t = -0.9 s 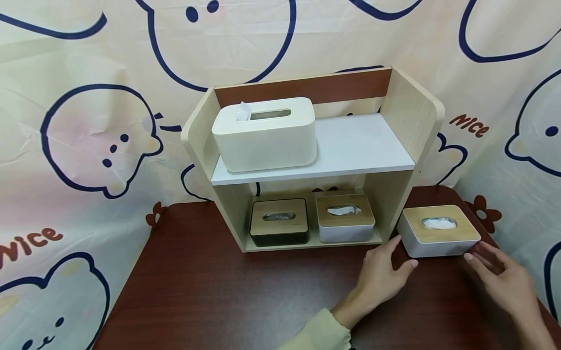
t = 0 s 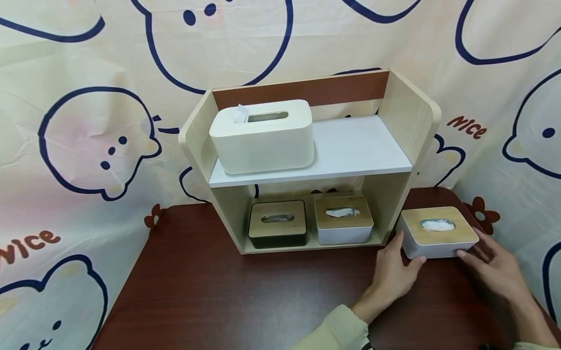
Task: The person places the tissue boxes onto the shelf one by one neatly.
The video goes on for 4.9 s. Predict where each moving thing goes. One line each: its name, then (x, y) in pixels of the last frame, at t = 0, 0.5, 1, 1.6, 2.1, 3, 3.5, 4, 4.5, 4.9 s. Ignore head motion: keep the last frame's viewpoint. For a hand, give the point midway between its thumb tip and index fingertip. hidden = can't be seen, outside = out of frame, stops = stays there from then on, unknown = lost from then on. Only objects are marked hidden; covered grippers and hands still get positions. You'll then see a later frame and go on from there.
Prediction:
white tissue box with wooden lid: (437, 232) (438, 234) (442, 239) (447, 244) (448, 247) (445, 254) (420, 249) (399, 235) (385, 211) (379, 185)
left hand: (407, 242) (412, 245) (414, 247) (414, 247) (413, 246) (402, 252) (376, 250) (354, 240) (337, 219) (329, 197)
right hand: (462, 235) (462, 239) (467, 245) (475, 252) (478, 256) (478, 265) (457, 262) (434, 249) (422, 220) (415, 196)

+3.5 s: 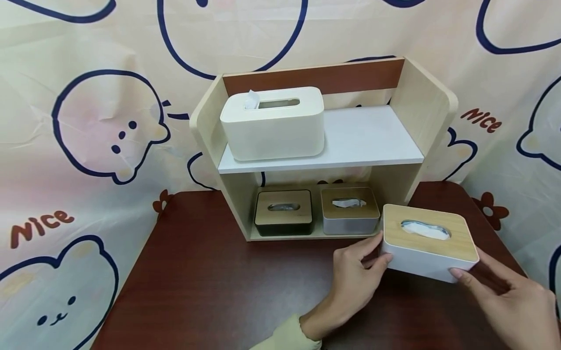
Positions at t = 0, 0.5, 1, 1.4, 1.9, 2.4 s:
white tissue box with wooden lid: (428, 242) (408, 227) (395, 201) (391, 176) (395, 146) (385, 124)
left hand: (383, 241) (362, 231) (346, 209) (339, 187) (339, 159) (337, 133)
right hand: (464, 257) (442, 243) (432, 213) (426, 189) (427, 155) (416, 127)

